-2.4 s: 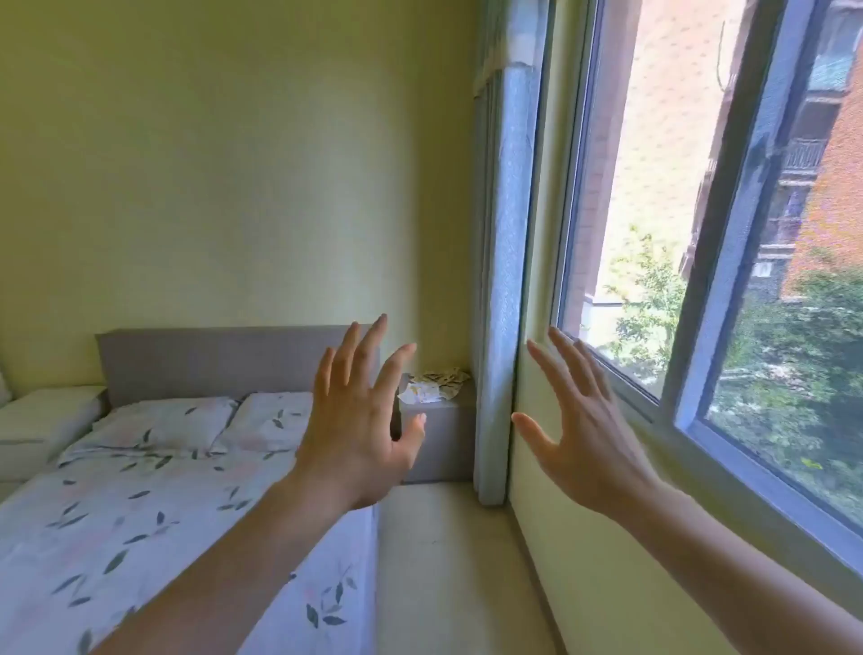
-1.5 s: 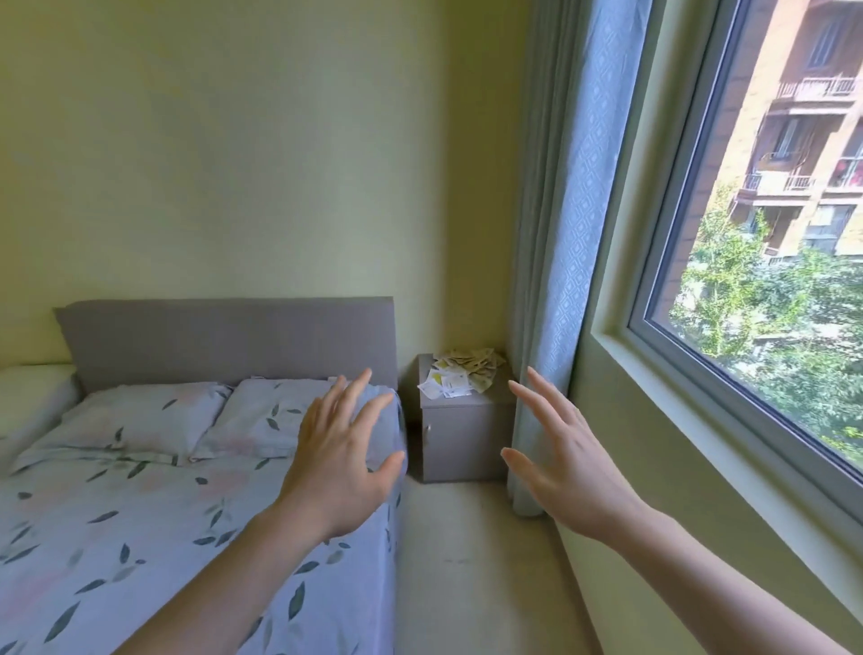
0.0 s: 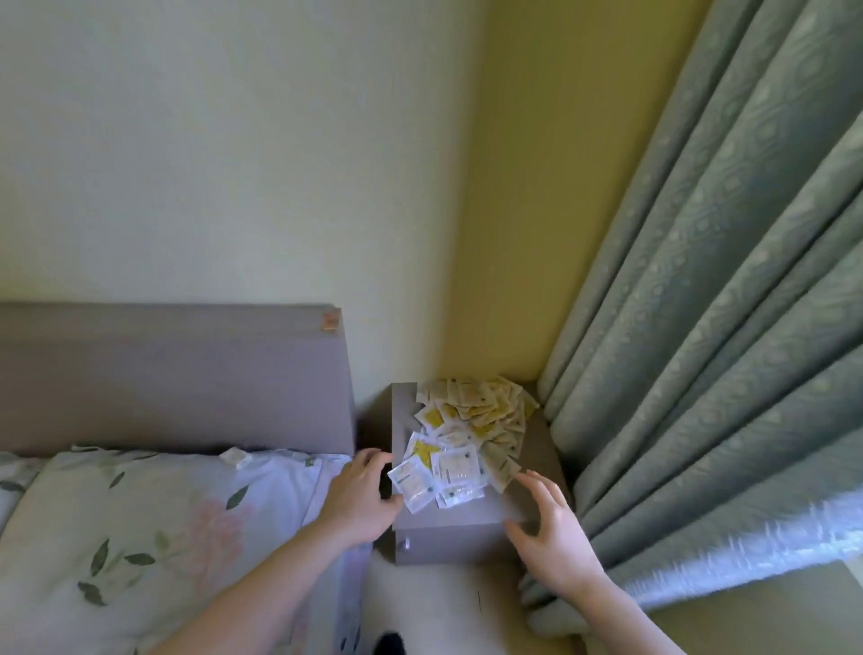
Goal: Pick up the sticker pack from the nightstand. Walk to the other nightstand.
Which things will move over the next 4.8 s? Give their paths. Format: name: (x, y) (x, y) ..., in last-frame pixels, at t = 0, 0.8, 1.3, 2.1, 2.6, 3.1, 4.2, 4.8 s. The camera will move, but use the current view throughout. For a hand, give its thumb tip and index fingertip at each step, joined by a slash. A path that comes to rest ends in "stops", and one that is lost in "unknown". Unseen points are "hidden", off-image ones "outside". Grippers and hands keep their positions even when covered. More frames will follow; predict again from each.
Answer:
white sticker pack: (413, 483) (413, 483) (419, 486) (411, 476) (427, 476) (427, 476) (417, 436) (321, 610)
white sticker pack: (457, 469) (457, 469) (457, 469) (457, 464) (485, 475) (474, 477) (478, 431) (390, 515)
yellow sticker pack: (425, 451) (425, 451) (425, 451) hidden hidden hidden (428, 413) outside
left hand: (401, 494)/(393, 460) (408, 448)/(401, 422) (415, 476)/(426, 430) (410, 466)/(401, 464) (430, 466)/(419, 460) (426, 469)/(418, 464) (419, 437)/(407, 424) (335, 607)/(317, 617)
right hand: (511, 527)/(515, 478) (481, 450)/(491, 435) (468, 470)/(487, 453) (462, 462)/(470, 464) (490, 476)/(492, 473) (480, 471)/(490, 467) (489, 421)/(492, 422) (393, 489)/(400, 485)

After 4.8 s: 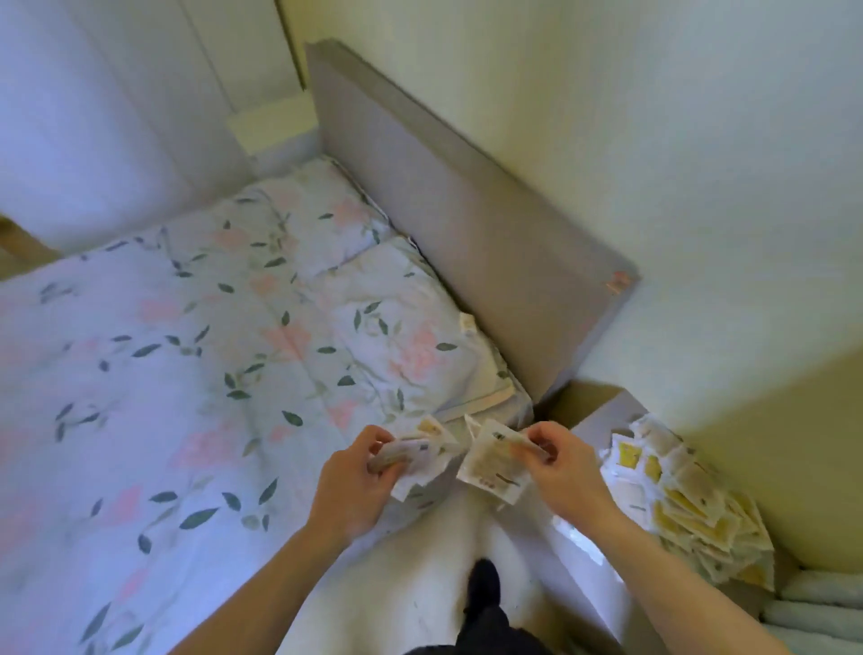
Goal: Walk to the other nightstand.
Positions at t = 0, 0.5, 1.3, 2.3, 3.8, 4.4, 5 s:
white sticker pack: (405, 452) outside outside hidden outside outside outside
white sticker pack: (496, 462) (85, 636) outside hidden outside outside outside
yellow sticker pack: (349, 544) outside hidden hidden outside outside outside
left hand: (409, 460)/(396, 451) outside outside unknown
right hand: (517, 449)/(524, 454) (116, 598)/(98, 612) outside unknown

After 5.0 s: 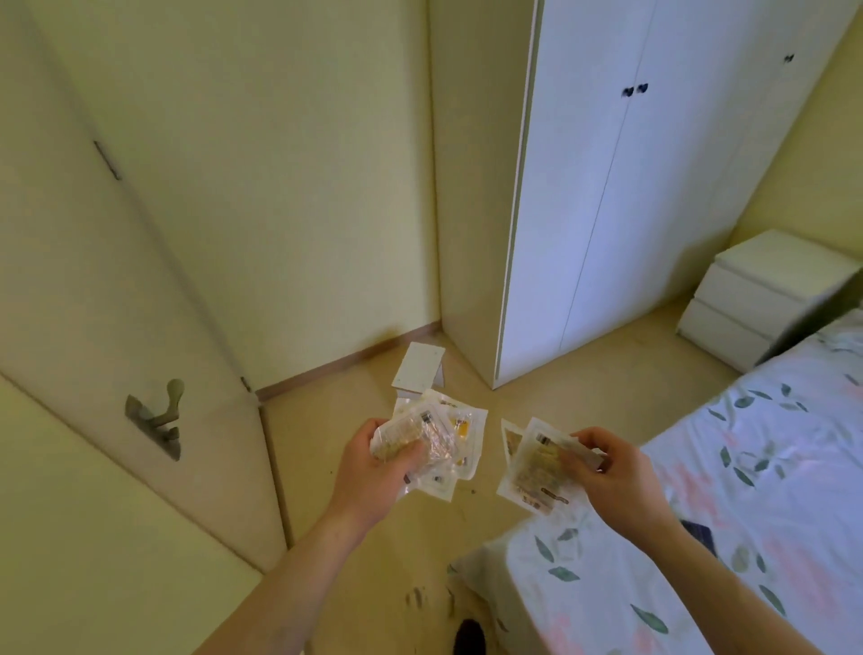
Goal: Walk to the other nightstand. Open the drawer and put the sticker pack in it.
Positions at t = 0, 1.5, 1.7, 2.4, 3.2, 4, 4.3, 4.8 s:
white sticker pack: (415, 434) (583, 223) (628, 218) (722, 186) (776, 208) (762, 259) stops
white sticker pack: (546, 469) (627, 240) (675, 236) (774, 195) (842, 216) (793, 273) stops
yellow sticker pack: (461, 429) (603, 240) (648, 234) (738, 198) (787, 220) hidden hidden hidden
white sticker pack: (512, 438) (620, 174) (673, 169) (778, 136) (859, 160) (806, 233) stops
left hand: (424, 446)/(411, 437) (583, 214)/(579, 213) (630, 207)/(626, 207) (729, 173)/(726, 173) (786, 197)/(782, 196) (772, 249)/(766, 247) (750, 242)/(744, 237) (725, 263)/(721, 261)
right hand: (564, 450)/(564, 456) (641, 234)/(639, 232) (688, 234)/(685, 231) (790, 190)/(787, 188) (857, 213)/(853, 212) (807, 270)/(809, 275) (818, 277)/(824, 282) (791, 299)/(803, 305)

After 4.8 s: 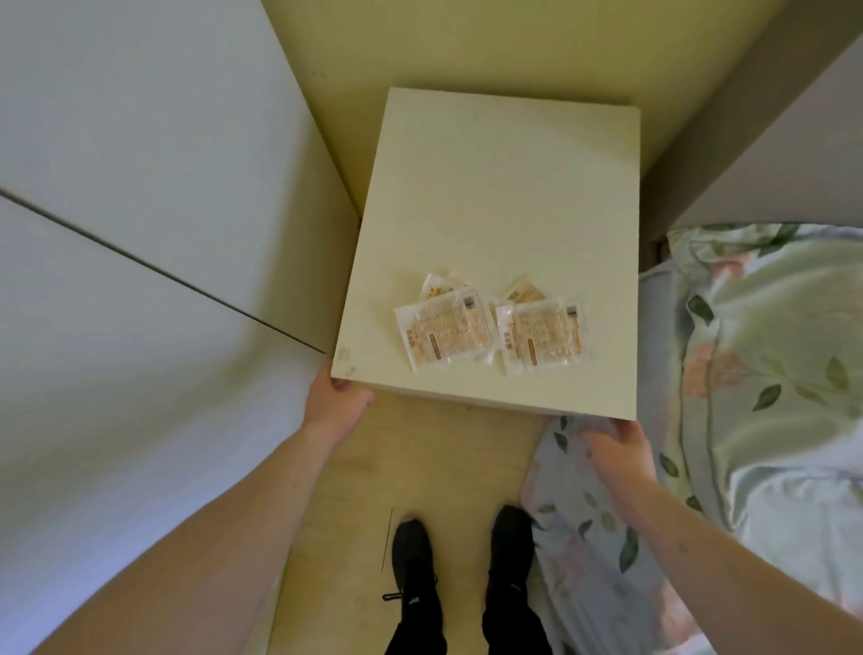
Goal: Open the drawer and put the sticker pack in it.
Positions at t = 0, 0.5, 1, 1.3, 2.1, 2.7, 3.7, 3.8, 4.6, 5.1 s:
white sticker pack: (444, 328) (444, 328) (444, 328) (444, 328) (452, 331) (413, 496) (415, 488) (418, 479) (425, 488) (425, 488)
white sticker pack: (542, 334) (542, 334) (542, 334) (542, 334) (549, 330) (498, 491) (469, 485) stops
yellow sticker pack: hidden hidden hidden hidden hidden (460, 319) (460, 319) (460, 319) (465, 322) (465, 345)
white sticker pack: (522, 294) (522, 294) (522, 294) (522, 294) (522, 294) (522, 294) (522, 294) (522, 294) (540, 311) (556, 370)
white nightstand drawer: hidden (469, 453) (463, 523) (462, 534) stops
left hand: (370, 400)/(356, 362) (352, 457)/(341, 425) (337, 553)/(338, 549) (385, 418)/(390, 404) (420, 331)/(418, 333) (384, 494)/(396, 491) (407, 514)/(407, 502) (413, 495)/(418, 468) (465, 318)/(426, 300) (443, 339)/(447, 335)
right hand: (584, 432)/(608, 405) (573, 486)/(604, 477) (570, 562)/(588, 544) (589, 381)/(599, 372) (585, 350)/(592, 350) (527, 479)/(519, 481) (495, 491)/(490, 458) (496, 482)/(489, 451) (528, 335)/(561, 290) (555, 386)/(564, 388)

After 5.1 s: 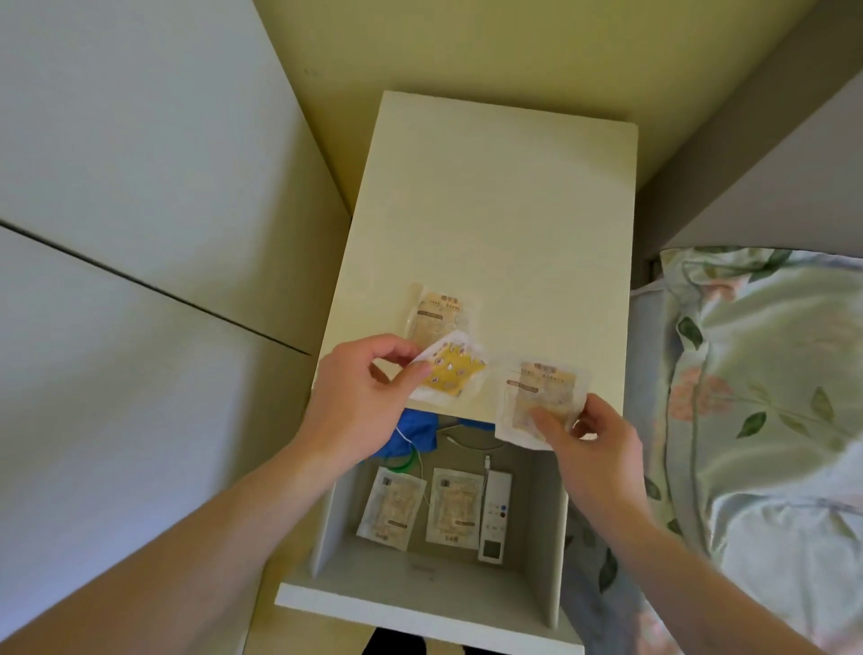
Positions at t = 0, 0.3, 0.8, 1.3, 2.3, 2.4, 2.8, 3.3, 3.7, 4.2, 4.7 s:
yellow sticker pack: (449, 369) (388, 506) (387, 512) (380, 501) (382, 500) (382, 500) (382, 500) hidden hidden hidden hidden
white sticker pack: (541, 401) (490, 498) (462, 517) (453, 509) (454, 510) (454, 510) (454, 510) (454, 510) (454, 510) (454, 510) hidden
white sticker pack: (438, 319) (438, 319) (438, 319) (438, 319) (428, 369) (427, 415) (377, 535) (373, 507) (379, 511) outside hidden
left hand: (426, 364)/(430, 360) (381, 470)/(379, 478) (374, 511)/(390, 482) (381, 514)/(397, 471) (434, 365)/(433, 316) (437, 395)/(437, 379) (362, 522)/(373, 511) (371, 515)/(381, 485) (362, 555)/(394, 491) outside unknown
right hand: (541, 412)/(550, 415) (503, 497)/(500, 490) (473, 522)/(471, 505) (478, 529)/(482, 498) (504, 419)/(501, 394) (504, 427)/(502, 396) (511, 472)/(518, 401) (495, 482)/(519, 399) (515, 505)/(518, 414) outside unknown

